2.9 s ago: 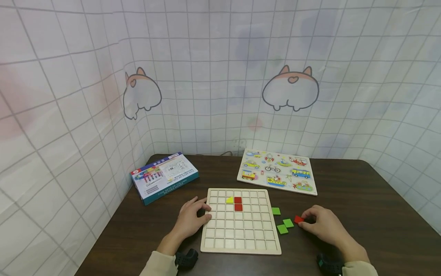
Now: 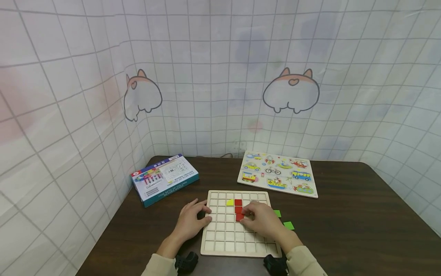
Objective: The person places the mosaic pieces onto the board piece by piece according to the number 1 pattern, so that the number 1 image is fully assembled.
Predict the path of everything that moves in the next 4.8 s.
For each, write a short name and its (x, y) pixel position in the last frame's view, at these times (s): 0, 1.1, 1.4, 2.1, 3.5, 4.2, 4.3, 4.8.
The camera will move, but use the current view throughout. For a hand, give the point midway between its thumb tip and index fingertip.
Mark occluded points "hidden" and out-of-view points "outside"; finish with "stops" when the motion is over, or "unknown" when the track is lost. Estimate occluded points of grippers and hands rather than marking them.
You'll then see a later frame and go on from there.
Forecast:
right hand: (240, 215) (239, 214) (240, 214) (264, 204) (276, 210) stops

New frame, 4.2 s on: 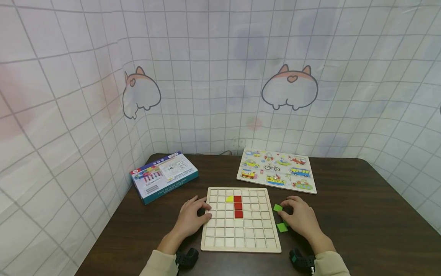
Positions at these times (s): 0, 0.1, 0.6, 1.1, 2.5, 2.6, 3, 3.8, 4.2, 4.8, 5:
green square mosaic tile: (278, 209) (278, 208) (277, 208) (269, 204) (234, 217) (233, 217) (230, 221) stops
right hand: (277, 207) (277, 207) (276, 207) (268, 203) (234, 215) (233, 215) (230, 218) (230, 219) (230, 219) (234, 216) (240, 213)

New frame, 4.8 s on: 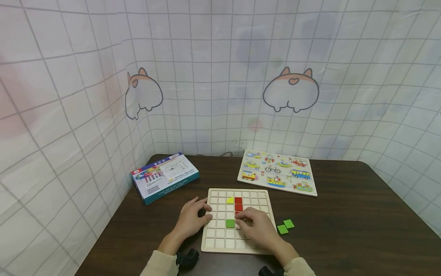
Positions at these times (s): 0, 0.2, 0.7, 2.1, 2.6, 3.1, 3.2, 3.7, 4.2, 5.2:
green square mosaic tile: (289, 224) (289, 224) (289, 224) (289, 224) (289, 224) (288, 223) (288, 223) (289, 219) (289, 215) (266, 217)
right hand: (234, 217) (240, 215) (261, 207) (293, 206) (290, 215) (286, 220) (287, 220) (288, 217) (287, 215) (265, 215)

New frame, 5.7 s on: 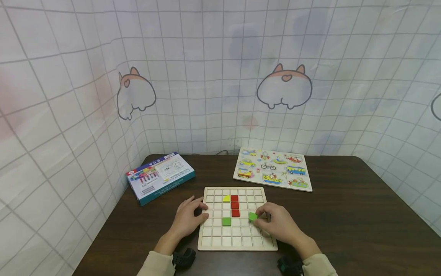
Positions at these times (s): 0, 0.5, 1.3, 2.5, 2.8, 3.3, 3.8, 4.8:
green square mosaic tile: (253, 217) (245, 219) (235, 221) stops
right hand: (253, 216) (245, 218) (236, 219) (236, 218) (237, 218) (242, 214) (259, 207) (277, 217)

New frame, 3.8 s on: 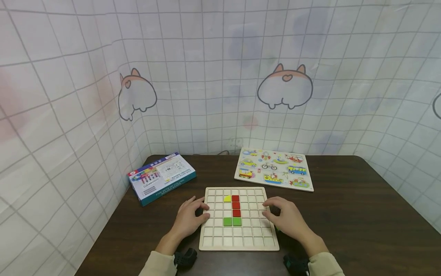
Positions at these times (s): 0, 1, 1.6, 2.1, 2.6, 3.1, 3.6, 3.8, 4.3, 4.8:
green square mosaic tile: (280, 225) (280, 225) (278, 224) (280, 219) (281, 214) (267, 214) (253, 218) (252, 218) (247, 220) (246, 221)
right hand: (260, 207) (279, 217) (276, 220) (278, 218) (278, 212) (266, 212) (253, 217) (251, 218) (248, 219) (246, 218)

